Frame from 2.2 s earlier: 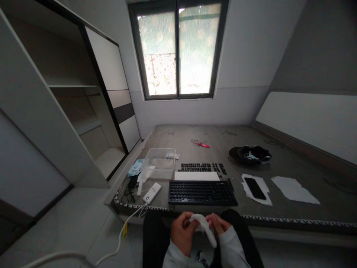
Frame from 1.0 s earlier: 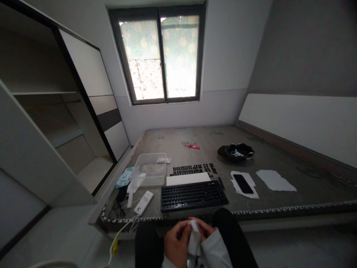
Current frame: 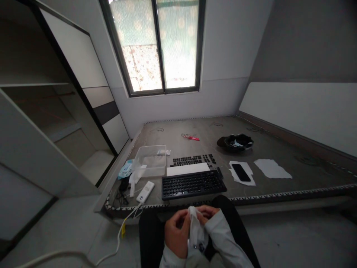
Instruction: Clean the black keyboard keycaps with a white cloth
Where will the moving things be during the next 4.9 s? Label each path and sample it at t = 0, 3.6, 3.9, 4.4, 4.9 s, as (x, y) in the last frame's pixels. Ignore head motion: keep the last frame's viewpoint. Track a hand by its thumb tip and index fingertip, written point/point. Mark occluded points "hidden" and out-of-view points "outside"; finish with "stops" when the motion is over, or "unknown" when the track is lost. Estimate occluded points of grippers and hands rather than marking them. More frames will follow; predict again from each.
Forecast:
white cleaning cloth: (195, 225) (199, 216) (199, 208) (198, 208) (199, 221)
left hand: (191, 212)/(192, 210) (196, 215)/(199, 208) (194, 213)/(193, 205) (192, 208)/(190, 201) (194, 212)/(198, 199)
right hand: (193, 211)/(190, 211) (199, 210)/(197, 211) (202, 207)/(199, 206) (202, 209)/(204, 207) (199, 209)/(197, 210)

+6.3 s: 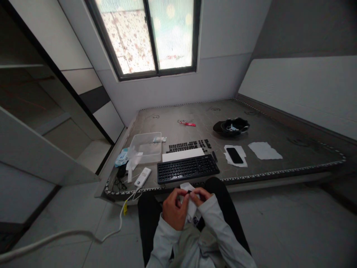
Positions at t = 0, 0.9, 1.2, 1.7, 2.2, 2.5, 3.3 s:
left hand: (188, 195)/(187, 195) (190, 195)/(190, 189) (187, 194)/(191, 188) (189, 192)/(193, 184) (190, 192)/(195, 184) (190, 192)/(193, 186) (188, 196)/(191, 190)

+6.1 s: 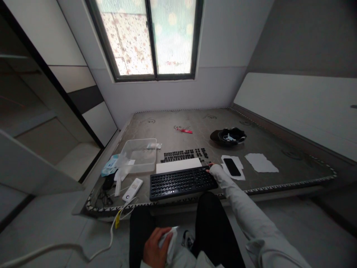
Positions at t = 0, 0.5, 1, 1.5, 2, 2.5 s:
white cleaning cloth: (171, 242) (174, 246) (183, 222) (191, 234) (188, 252) (193, 258)
left hand: (171, 233)/(172, 230) (173, 235)/(174, 232) (182, 224)/(177, 211) (186, 224)/(185, 223) (177, 246)/(177, 239) outside/(189, 257)

